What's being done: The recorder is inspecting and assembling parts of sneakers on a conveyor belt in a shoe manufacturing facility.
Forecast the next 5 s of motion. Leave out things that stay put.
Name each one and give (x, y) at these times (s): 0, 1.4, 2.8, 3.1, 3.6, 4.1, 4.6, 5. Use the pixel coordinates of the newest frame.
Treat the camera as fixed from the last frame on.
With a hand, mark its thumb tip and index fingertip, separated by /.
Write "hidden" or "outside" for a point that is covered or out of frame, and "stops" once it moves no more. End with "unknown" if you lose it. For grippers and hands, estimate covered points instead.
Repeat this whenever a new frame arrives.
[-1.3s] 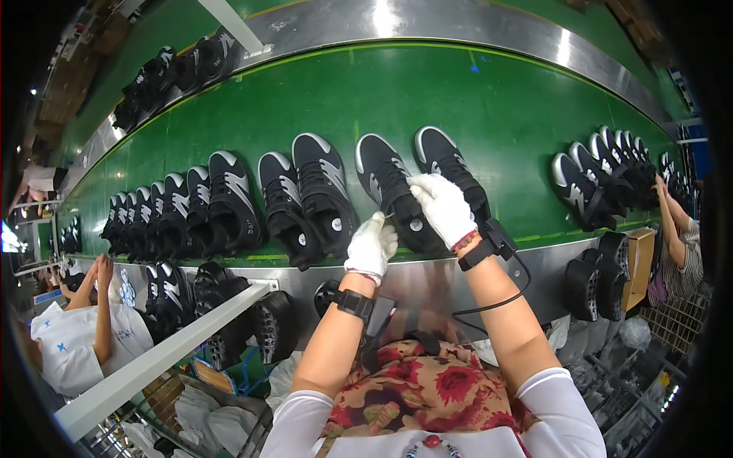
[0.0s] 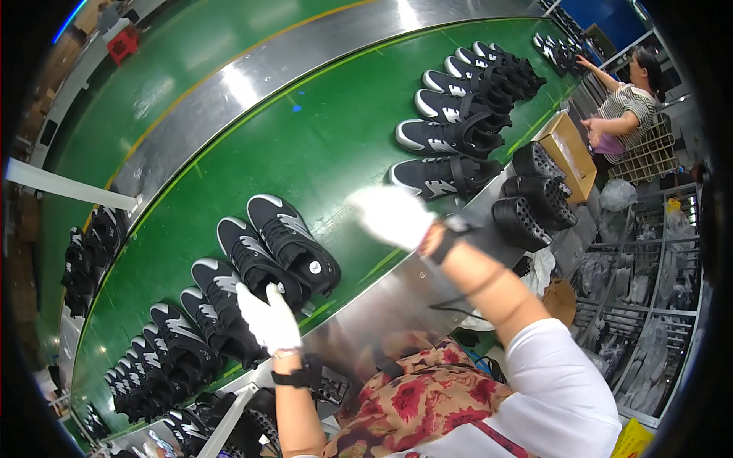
black and grey sneaker: (444, 177) (376, 320) hidden hidden hidden hidden hidden hidden
black and grey sneaker: (449, 137) (409, 292) hidden hidden hidden hidden hidden hidden
large white woven sack: hidden (376, 453) (376, 453) (376, 453) (376, 453) (376, 454) (381, 435) (371, 439)
left hand: (269, 290)/(240, 285) (340, 408)/(329, 402) outside outside (376, 456)/(378, 451) (365, 446)/(364, 441) (395, 450)/(390, 454) (371, 445)/(364, 447)
right hand: (366, 212)/(359, 203) (413, 327)/(402, 300) (343, 435)/(333, 434) outside/(324, 455) (349, 457)/(345, 454) (361, 447)/(360, 447) (361, 406)/(359, 401) (362, 441)/(359, 437)

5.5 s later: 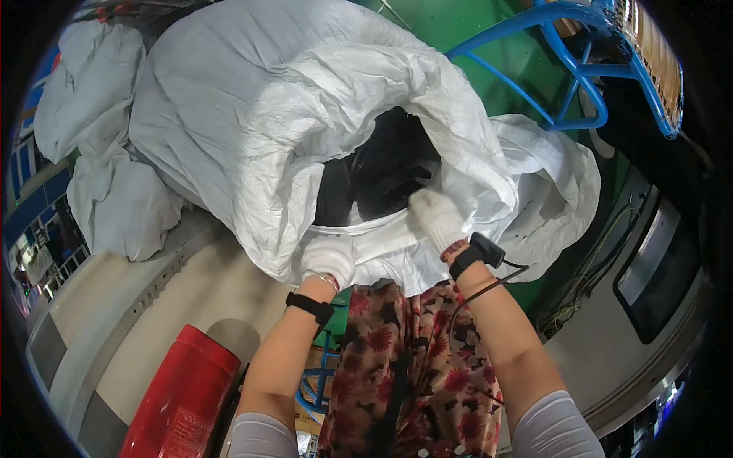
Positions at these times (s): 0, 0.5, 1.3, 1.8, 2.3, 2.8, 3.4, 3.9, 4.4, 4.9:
large white woven sack: (321, 143) (321, 142) (323, 151) (320, 146) (324, 140) (336, 136) (316, 120) (311, 126) (336, 119) (312, 124)
left hand: (354, 249)/(343, 254) (348, 210)/(378, 227) (318, 210)/(298, 203) (291, 176)/(284, 161) (319, 175)/(319, 158) (215, 71)/(178, 51) (270, 150)/(265, 140) (268, 141)/(263, 133) (298, 128)/(296, 127) (162, 69)/(149, 51)
right hand: (418, 198)/(418, 199) (417, 181)/(405, 159) (446, 175)/(426, 144) (306, 170)/(323, 170) (335, 203)/(346, 206) (466, 24)/(462, 5) (308, 79)/(329, 89) (334, 142)/(345, 107) (408, 187)/(405, 174) (387, 150)/(376, 139)

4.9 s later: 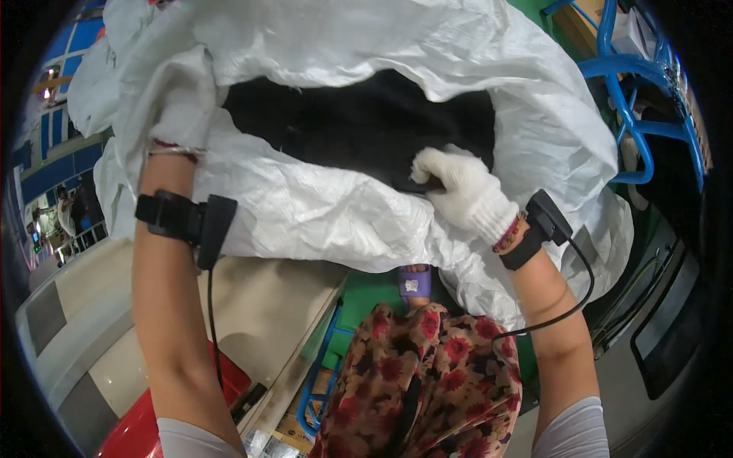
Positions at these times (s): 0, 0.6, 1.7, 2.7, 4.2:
large white woven sack: (355, 149) hidden hidden (411, 154) (437, 167)
right hand: (433, 189)/(425, 176) (427, 194)/(419, 182) (417, 48)/(429, 40) (547, 160)/(552, 156) (493, 148)/(507, 131)

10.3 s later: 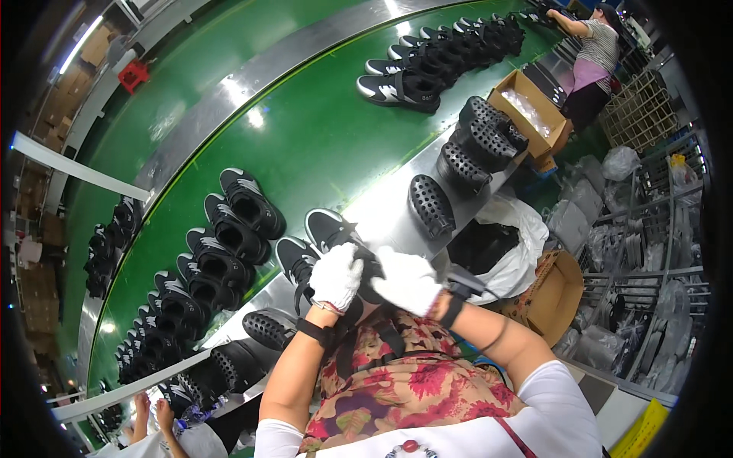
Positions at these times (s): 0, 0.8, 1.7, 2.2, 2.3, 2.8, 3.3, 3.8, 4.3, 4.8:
black and grey sneaker: (300, 269) (300, 269) (306, 285) (300, 285) (300, 285) (300, 285) (300, 285) (300, 285) (313, 279) (307, 277)
black and grey sneaker: (345, 245) (345, 254) (368, 229) (358, 232) stops
small stack of black perforated shoe inserts: (270, 329) (270, 329) (270, 329) (279, 321) (284, 317) (286, 309) (293, 306) (288, 319) (281, 329) (281, 329)
black perforated shoe insert: hidden hidden hidden hidden hidden hidden hidden hidden (369, 274) (339, 294)
left hand: (357, 259)/(354, 249) (350, 283)/(342, 267) (305, 310)/(289, 301) (281, 325)/(272, 333) (281, 328)/(271, 336) (288, 322)/(277, 328) (281, 326)/(276, 328) (260, 334)/(263, 324) (330, 305)/(310, 290) (331, 293)/(322, 289)
right hand: (375, 279)/(384, 261) (372, 252)/(369, 240) (393, 236)/(382, 217) (301, 329)/(290, 324) (306, 327)/(296, 324) (307, 325)/(297, 318) (316, 323)/(305, 318) (302, 351)/(291, 307) (391, 293)/(385, 258) (343, 304)/(345, 279)

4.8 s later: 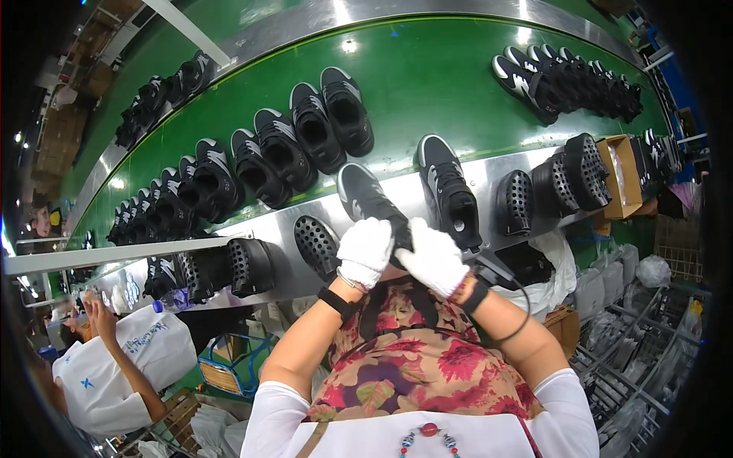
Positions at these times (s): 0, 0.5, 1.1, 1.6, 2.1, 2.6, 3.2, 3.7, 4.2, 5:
black and grey sneaker: (373, 208) (362, 202) (367, 206) (370, 197) (379, 209) (372, 215) (378, 204) (415, 185) (396, 109) (396, 109)
black and grey sneaker: (449, 192) (449, 192) (449, 192) (449, 192) (449, 192) (449, 192) (449, 192) (459, 178) (426, 94) (426, 94)
black and grey sneaker: (525, 90) (525, 90) (525, 90) (525, 90) (525, 90) (525, 90) (525, 90) (525, 90) (516, 80) (492, 91)
black and grey sneaker: hidden hidden hidden hidden hidden hidden hidden (545, 74) (536, 55) (531, 86)
left hand: (389, 237)/(382, 228) (384, 231)/(379, 223) (380, 231)/(378, 219) (386, 235)/(384, 224) (373, 226)/(379, 231) (364, 244)/(371, 248) (378, 242)/(373, 236) (407, 213)/(393, 211) (416, 169)/(405, 151) (422, 203)/(415, 182)
right hand: (401, 252)/(414, 230) (388, 247)/(401, 225) (392, 235)/(404, 221) (400, 200)/(388, 197) (413, 211)/(410, 200) (409, 216)/(405, 205) (415, 230)/(415, 220) (465, 227)/(467, 214) (536, 86)/(535, 80) (509, 111)/(522, 111)

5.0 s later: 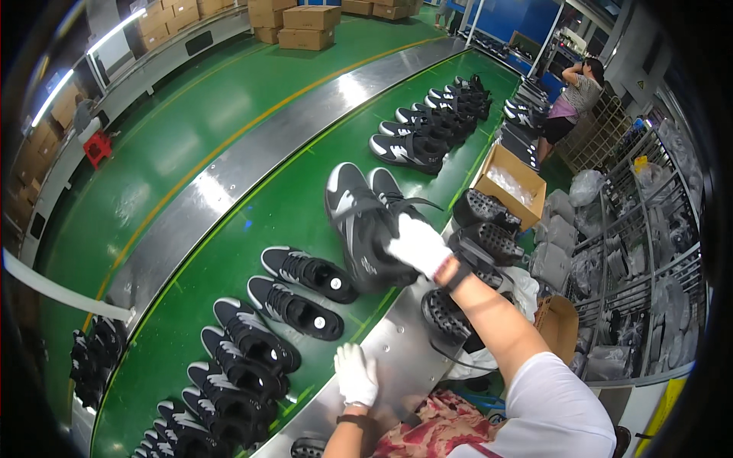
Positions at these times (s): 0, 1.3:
black and grey sneaker: (361, 226) (359, 402)
black and grey sneaker: (394, 212) (397, 382)
left hand: (369, 361)/(351, 348) (371, 416)/(354, 398)
right hand: (388, 244)/(398, 230) (476, 346)/(469, 343)

